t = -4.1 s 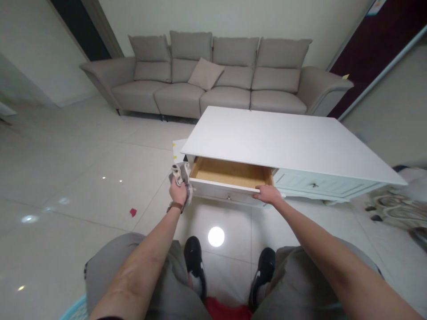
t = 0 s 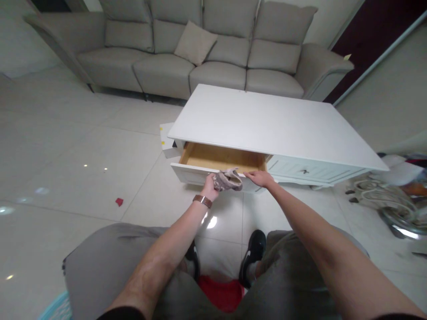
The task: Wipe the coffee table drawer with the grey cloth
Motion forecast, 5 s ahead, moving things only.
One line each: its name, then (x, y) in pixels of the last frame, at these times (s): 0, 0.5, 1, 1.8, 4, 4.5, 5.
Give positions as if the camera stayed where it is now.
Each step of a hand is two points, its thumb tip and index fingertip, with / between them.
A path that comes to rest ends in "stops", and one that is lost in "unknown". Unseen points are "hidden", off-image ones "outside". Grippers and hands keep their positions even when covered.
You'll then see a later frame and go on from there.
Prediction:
grey patterned cloth: (228, 180) (241, 194) (216, 179) (174, 168) hidden hidden hidden
left hand: (218, 173)/(221, 174) (235, 185)/(237, 182) (209, 172)/(204, 170) (176, 172)/(170, 167) unknown

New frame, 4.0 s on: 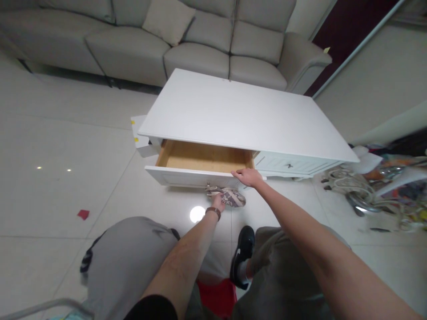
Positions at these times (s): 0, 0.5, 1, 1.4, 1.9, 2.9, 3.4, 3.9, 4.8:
grey patterned cloth: hidden hidden hidden (195, 188) (228, 198) (223, 200) (220, 202) (212, 181) (216, 169)
right hand: (231, 172)/(236, 176) (231, 172)/(235, 176) (231, 172)/(235, 175) (231, 173)/(235, 175) (231, 173)/(235, 176) (232, 172)/(236, 176) (232, 173)/(234, 176) (241, 168)/(232, 170) (237, 156)/(238, 149)

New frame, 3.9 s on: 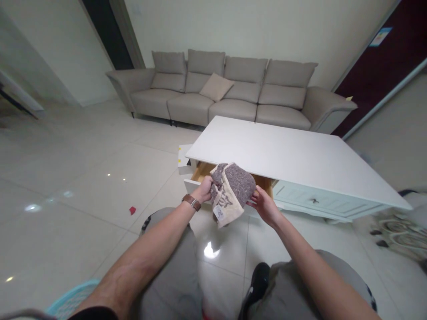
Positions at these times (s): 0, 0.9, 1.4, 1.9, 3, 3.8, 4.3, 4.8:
grey patterned cloth: (231, 191) (234, 187) (237, 188) (240, 187) (237, 192) (228, 218) (266, 157) (260, 157)
right hand: (254, 186)/(248, 188) (252, 177)/(254, 173) (248, 181)/(243, 180) (247, 181)/(244, 179) (237, 187)/(238, 179) (237, 208)/(235, 203) (281, 146)/(270, 146) unknown

